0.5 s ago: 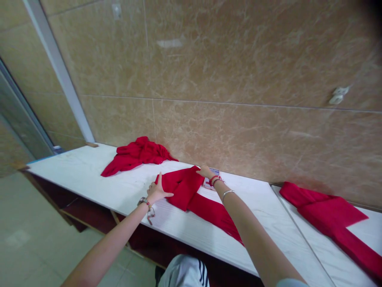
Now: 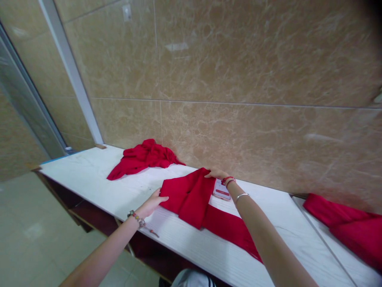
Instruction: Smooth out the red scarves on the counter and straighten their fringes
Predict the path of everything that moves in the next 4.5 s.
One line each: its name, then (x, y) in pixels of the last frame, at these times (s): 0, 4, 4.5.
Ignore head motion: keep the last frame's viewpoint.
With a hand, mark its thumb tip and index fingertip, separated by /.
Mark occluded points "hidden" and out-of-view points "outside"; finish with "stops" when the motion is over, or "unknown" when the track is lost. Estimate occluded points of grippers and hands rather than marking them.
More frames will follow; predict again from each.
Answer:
red fringed scarf: (198, 204) outside outside
left hand: (170, 198)/(170, 188) (350, 212)/(349, 195) (353, 240)/(378, 234)
right hand: (202, 173)/(201, 172) outside outside

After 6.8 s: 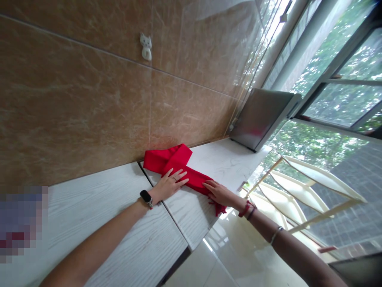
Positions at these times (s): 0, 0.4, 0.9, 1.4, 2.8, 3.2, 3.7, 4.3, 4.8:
red fringed scarf: (184, 174) (181, 174) (181, 172) (182, 172) (184, 174) (176, 173) (175, 171) (179, 173) (179, 173)
left hand: (179, 186)/(188, 181) (173, 181)/(178, 180) (199, 185)/(202, 179) (198, 185)/(201, 179) (180, 176)/(175, 168) (159, 165)/(163, 158) (155, 167)/(160, 160) outside/(35, 251) outside
right hand: (210, 194)/(201, 184) (219, 204)/(209, 201) (213, 191)/(212, 195) (217, 194)/(218, 197) (204, 192)/(201, 181) (172, 167)/(172, 156) (168, 170)/(169, 160) (99, 234)/(98, 212) outside

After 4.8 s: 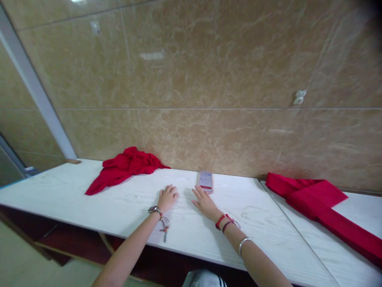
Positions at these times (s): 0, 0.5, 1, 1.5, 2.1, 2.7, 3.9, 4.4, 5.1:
red fringed scarf: (125, 167) (125, 167) (125, 167) (125, 167) (126, 169) (176, 193) (184, 196) (175, 177) (200, 206)
left hand: (177, 194)/(177, 189) (176, 194)/(177, 189) (130, 179)/(123, 173) (128, 179)/(118, 174) (128, 177)/(119, 172) (161, 185)/(165, 176) (138, 193)/(136, 184) (132, 189)/(121, 179) (182, 206)/(184, 193)
right hand: (194, 201)/(193, 191) (192, 204)/(190, 195) (164, 182)/(162, 175) (149, 173)/(151, 164) (157, 168)/(154, 165) (261, 194)/(259, 190) (163, 193)/(166, 182) (199, 173)/(197, 171) (212, 201)/(209, 192)

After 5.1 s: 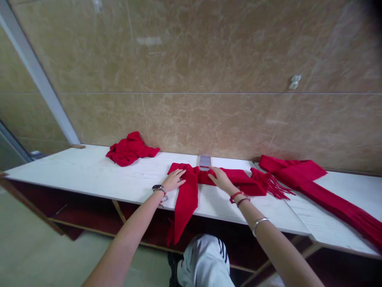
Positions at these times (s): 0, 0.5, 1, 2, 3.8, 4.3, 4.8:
red fringed scarf: (200, 176) (201, 176) (201, 177) (203, 176) (210, 178) (209, 173) (207, 174)
left hand: (184, 180)/(185, 170) (182, 178)/(182, 167) (183, 177)/(182, 168) (184, 177)/(185, 169) (186, 169)/(187, 168) (174, 164)/(177, 156) unknown
right hand: (211, 174)/(208, 168) (209, 179)/(206, 173) (210, 178)/(206, 173) (209, 175)/(205, 174) (216, 164)/(213, 163) (213, 164)/(213, 162) (211, 173)/(207, 171)

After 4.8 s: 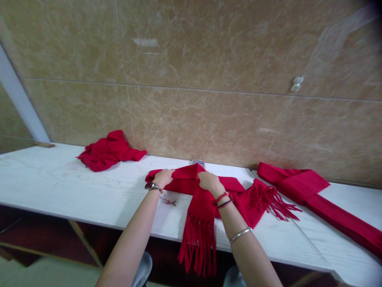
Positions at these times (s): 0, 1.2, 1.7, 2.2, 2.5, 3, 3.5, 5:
right hand: (204, 183)/(200, 181) (192, 175)/(187, 173) (192, 165)/(190, 166) (193, 163)/(191, 162) (191, 165)/(188, 164) (194, 161)/(192, 163) (194, 162)/(193, 162) (205, 171)/(203, 172)

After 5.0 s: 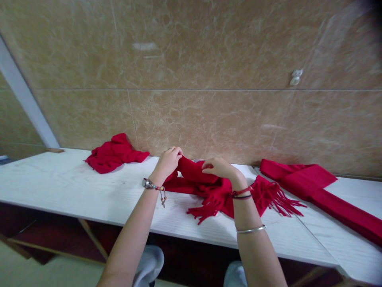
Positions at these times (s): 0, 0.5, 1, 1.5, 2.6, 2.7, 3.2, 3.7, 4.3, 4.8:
red fringed scarf: (204, 182) (203, 180) (210, 178) (210, 183) (200, 175) (201, 175) (203, 171) (197, 167) (203, 182) (190, 183)
left hand: (180, 154)/(183, 156) (180, 155)/(182, 158) (165, 152)/(166, 152) (187, 151)/(187, 153) (179, 147)/(180, 149) (178, 146)/(179, 148) (173, 139)/(174, 142) (154, 143)/(155, 143) (193, 150)/(194, 155) (168, 138)/(171, 142)
right hand: (205, 169)/(203, 170) (194, 165)/(193, 168) (228, 158)/(229, 159) (186, 162)/(187, 157) (204, 149)/(198, 145) (204, 149)/(199, 147) (221, 156)/(216, 152) (222, 141)/(221, 143) (206, 160)/(204, 157) (214, 174)/(210, 178)

